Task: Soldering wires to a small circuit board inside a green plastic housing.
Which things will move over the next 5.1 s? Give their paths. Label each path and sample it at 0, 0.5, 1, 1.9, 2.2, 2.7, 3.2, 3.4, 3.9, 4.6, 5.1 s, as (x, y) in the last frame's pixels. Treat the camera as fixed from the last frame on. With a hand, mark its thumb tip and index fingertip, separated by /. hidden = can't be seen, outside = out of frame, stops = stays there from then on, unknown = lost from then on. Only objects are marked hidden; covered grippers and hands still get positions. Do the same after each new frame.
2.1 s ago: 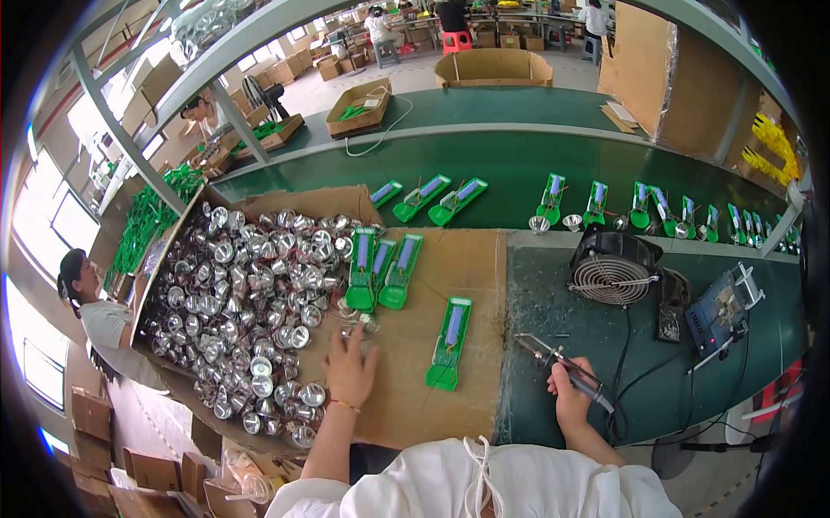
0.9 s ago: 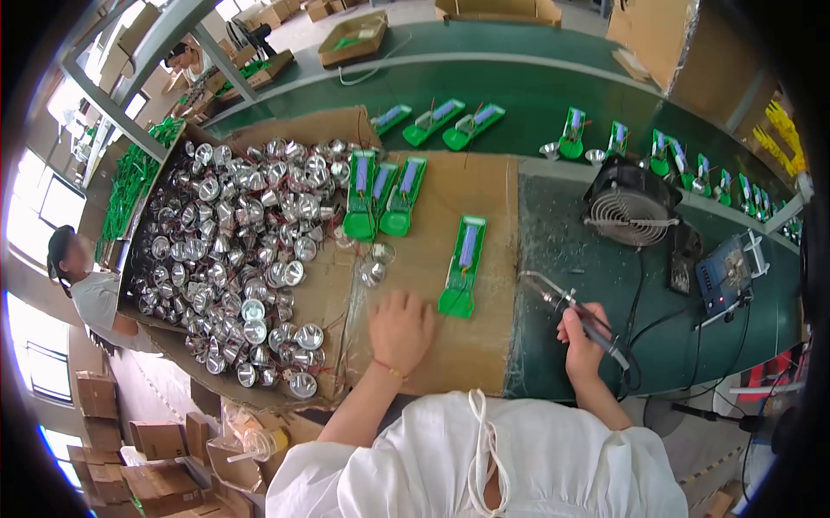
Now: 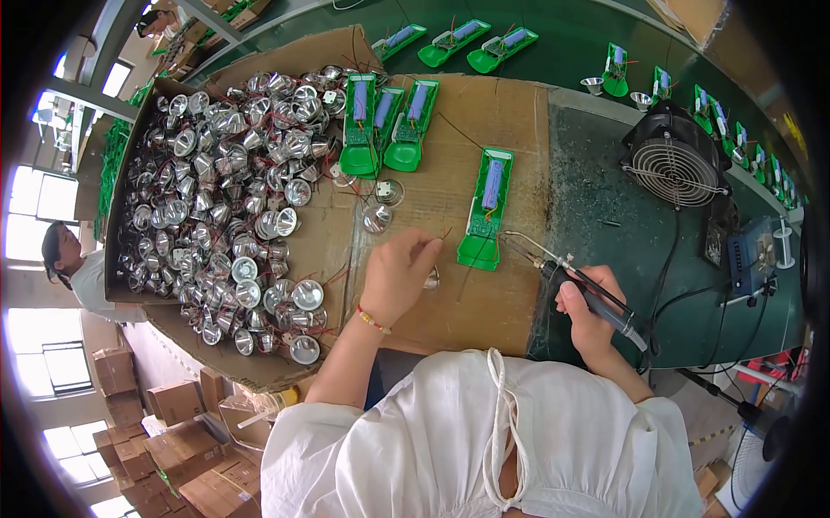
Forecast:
soldering iron with solder feeder: (591, 297) (575, 280) (576, 279) (586, 285) (587, 288) (576, 289) (596, 296) (619, 292) (608, 286) (614, 269) (619, 262)
green housing with battery: (488, 208) (488, 208) (488, 208) (488, 208) (488, 208) (488, 208) (492, 206) (495, 204) (564, 49) (581, 72) (581, 72)
green housing with battery: (502, 49) (502, 49) (502, 49) (502, 49) (502, 49) (502, 49) (502, 49) (502, 49) (502, 49) (504, 198) (487, 218)
silver LED reflector cup with wires: (431, 277) hidden hidden hidden hidden hidden hidden (454, 278) (565, 64) (560, 105) (560, 105)
left hand: (441, 246)/(435, 248) (468, 241)/(461, 242) (468, 243)/(461, 244) (466, 240)/(459, 244) (473, 257)/(468, 250) (474, 241)/(468, 241) (469, 241)/(464, 241) (464, 240)/(455, 243) (555, 60)/(549, 35) (486, 228)/(464, 174) (408, 237)/(400, 224)
right hand: (565, 283)/(571, 275) (547, 266)/(554, 263) (551, 263)/(557, 262) (568, 266)/(569, 265) (564, 271)/(567, 269) (550, 274)/(558, 274) (573, 275)/(576, 273) (595, 269)/(599, 268) (580, 264)/(587, 265) (593, 251)/(597, 253) (605, 245)/(606, 248)

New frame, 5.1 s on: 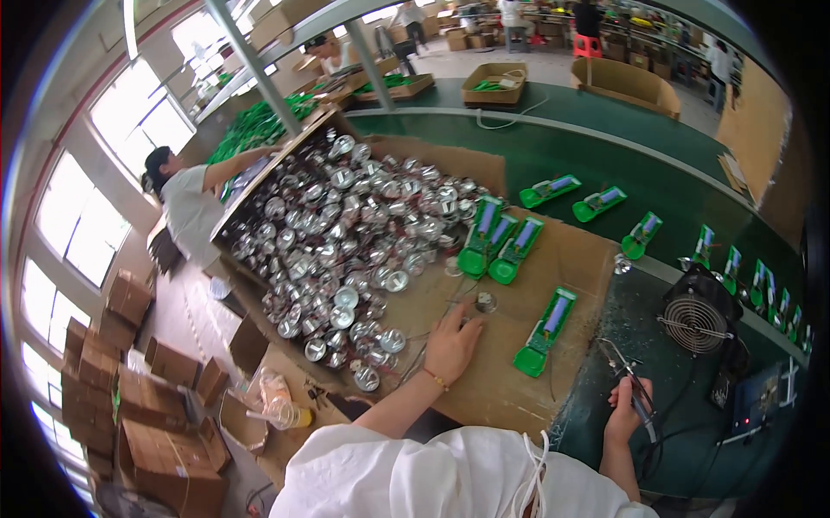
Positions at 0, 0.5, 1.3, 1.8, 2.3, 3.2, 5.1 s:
soldering iron with solder feeder: (635, 392) (641, 400) (625, 408) (629, 408) (623, 411) (593, 400) (594, 409)
left hand: (482, 331)/(480, 319) (486, 341)/(478, 304) (536, 361)/(530, 360) (530, 364)/(526, 363) (535, 358)/(529, 360) (530, 356)/(522, 360) (528, 359)/(523, 358)
right hand: (627, 377)/(628, 380) (630, 381)/(629, 382) (608, 391)/(612, 386) (613, 392)/(616, 388) (603, 396)/(608, 392) (577, 386)/(584, 385) (577, 394)/(583, 394)

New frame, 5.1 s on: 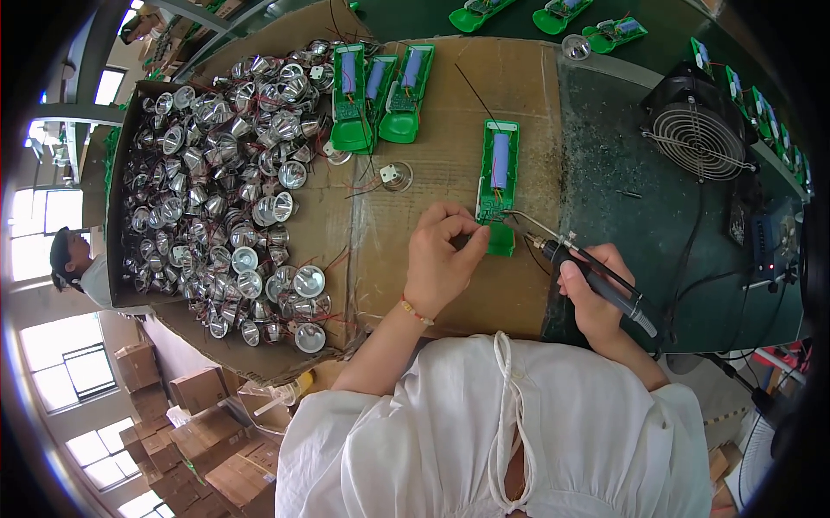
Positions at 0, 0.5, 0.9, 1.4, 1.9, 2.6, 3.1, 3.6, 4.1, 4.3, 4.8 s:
soldering iron with solder feeder: (594, 278) (619, 277) (634, 262) (622, 278) (625, 261) (633, 246) (649, 250) (641, 242) (643, 253) (629, 283) (605, 276)
green housing with battery: (497, 186) (498, 184) (525, 148) outside outside stops
green housing with battery: (560, 14) (560, 14) (560, 14) (560, 14) (560, 14) (523, 100) (513, 192) stops
silver LED reflector cup with wires: hidden hidden (514, 246) (440, 26) (468, 17) stops
silver LED reflector cup with wires: (396, 176) (396, 176) (396, 176) (396, 176) (396, 176) (396, 176) (396, 176) (423, 253) (438, 256) hidden hidden
left hand: (483, 229)/(477, 229) (480, 227)/(474, 227) (488, 194)/(483, 194) (426, 2)/outside (555, 22)/(544, 26) (487, 137)/(477, 143) (348, 173)/(339, 172) (406, 210)/(408, 200) (456, 215)/(452, 215) (478, 223)/(475, 227) (488, 221)/(481, 226)
right hand: (565, 263)/(573, 258) (593, 257)/(600, 249) (612, 238)/(616, 237) (588, 254)/(601, 250) (596, 236)/(603, 236) (608, 223)/(613, 223) (623, 217)/(624, 220) (620, 218)/(622, 218) (622, 228)/(624, 226) (603, 263)/(609, 255) (572, 258)/(578, 254)

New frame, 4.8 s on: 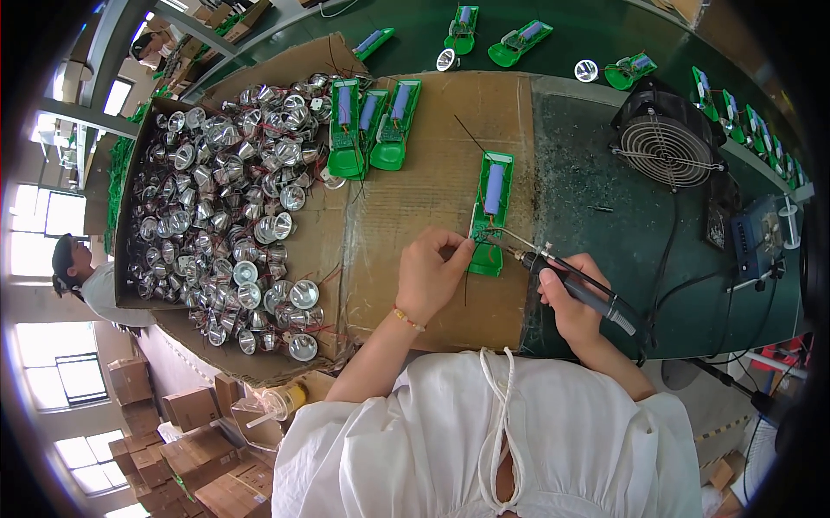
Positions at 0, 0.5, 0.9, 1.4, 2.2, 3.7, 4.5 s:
soldering iron with solder feeder: (578, 286) (584, 286) (586, 288) (586, 288) (606, 286) (614, 274) (628, 267)
green housing with battery: (490, 214) (490, 214) (490, 214) (490, 214) (490, 211) (525, 26) (525, 26)
green housing with battery: (520, 43) (520, 43) (520, 43) (520, 43) (520, 43) (512, 144) (487, 212)
left hand: (467, 240)/(461, 246) (466, 239)/(460, 243) (475, 248)/(470, 244) (476, 254)/(474, 251) (472, 251)/(469, 251) (511, 182)/(495, 132) (317, 175)/(316, 186)
right hand: (545, 271)/(552, 267) (556, 270)/(563, 265) (557, 273)/(562, 270) (553, 271)/(559, 270) (576, 262)/(581, 259) (588, 255)/(593, 252) (597, 239)/(601, 239)

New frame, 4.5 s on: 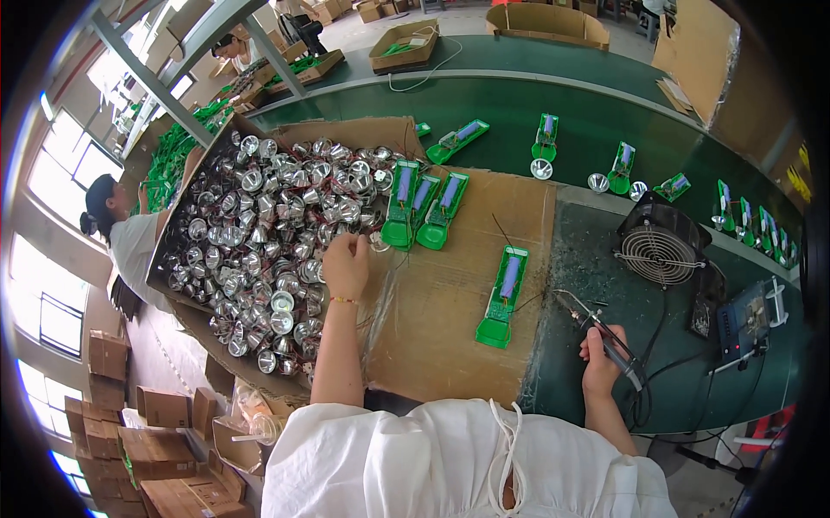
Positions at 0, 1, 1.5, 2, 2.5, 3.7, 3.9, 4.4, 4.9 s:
soldering iron with solder feeder: (616, 351) (617, 359) (579, 376) (569, 374) hidden (576, 373) (575, 365) stops
left hand: (364, 235)/(360, 244) (453, 318)/(453, 313) (479, 320)/(475, 319) (489, 326)/(483, 327) (487, 325)/(481, 325) (485, 323)/(482, 325) (491, 320)/(482, 322) stops
right hand: (592, 327)/(595, 327) (597, 338)/(603, 336) (555, 364)/(566, 360) (545, 360)/(555, 357) unknown

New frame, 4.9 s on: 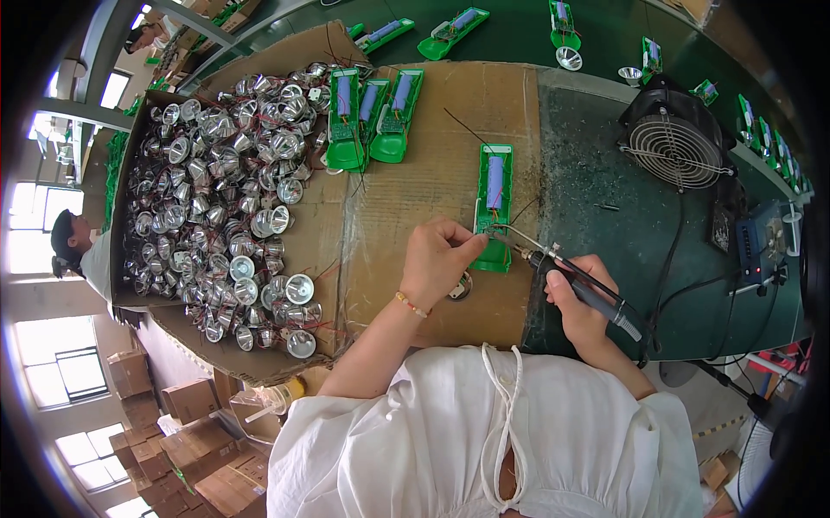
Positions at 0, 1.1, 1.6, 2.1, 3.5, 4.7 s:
soldering iron with solder feeder: (584, 289) (620, 270) (610, 273) (620, 267) (635, 264) (554, 302)
green housing with battery: (493, 207) (516, 86) (544, 32) stops
green housing with battery: (453, 34) (453, 34) (471, 31) (459, 216) stops
silver LED reflector cup with wires: (459, 286) (485, 152) (499, 53) stops
left hand: (479, 237)/(468, 246) (487, 122)/(483, 126) (469, 51)/(467, 17) (421, 207)/(386, 157) (326, 208)/(300, 195) (446, 253)/(438, 254)
right hand: (550, 273)/(558, 269) (595, 245)/(599, 248) (581, 249)/(589, 250) (592, 239)/(598, 243) (611, 233)/(611, 236) (516, 287)/(529, 282)

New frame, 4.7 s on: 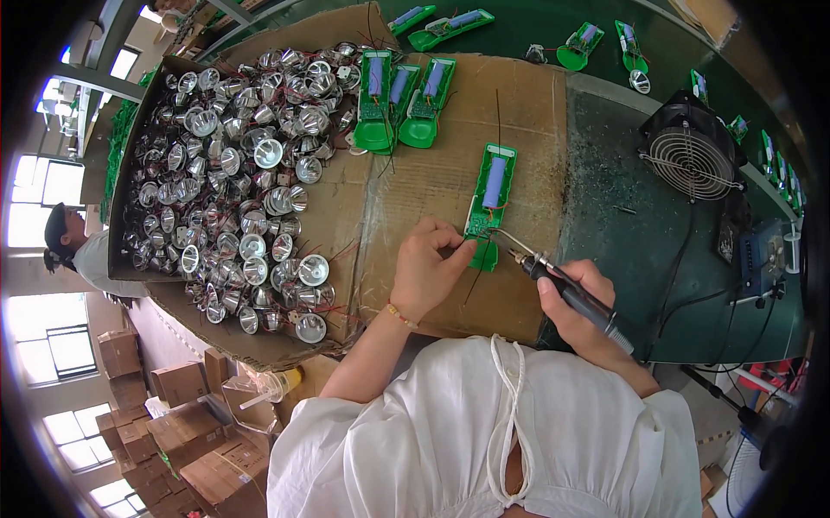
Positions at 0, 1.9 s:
soldering iron with solder feeder: (576, 297) (585, 282)
right hand: (540, 281)/(553, 276) (555, 263)/(560, 261)

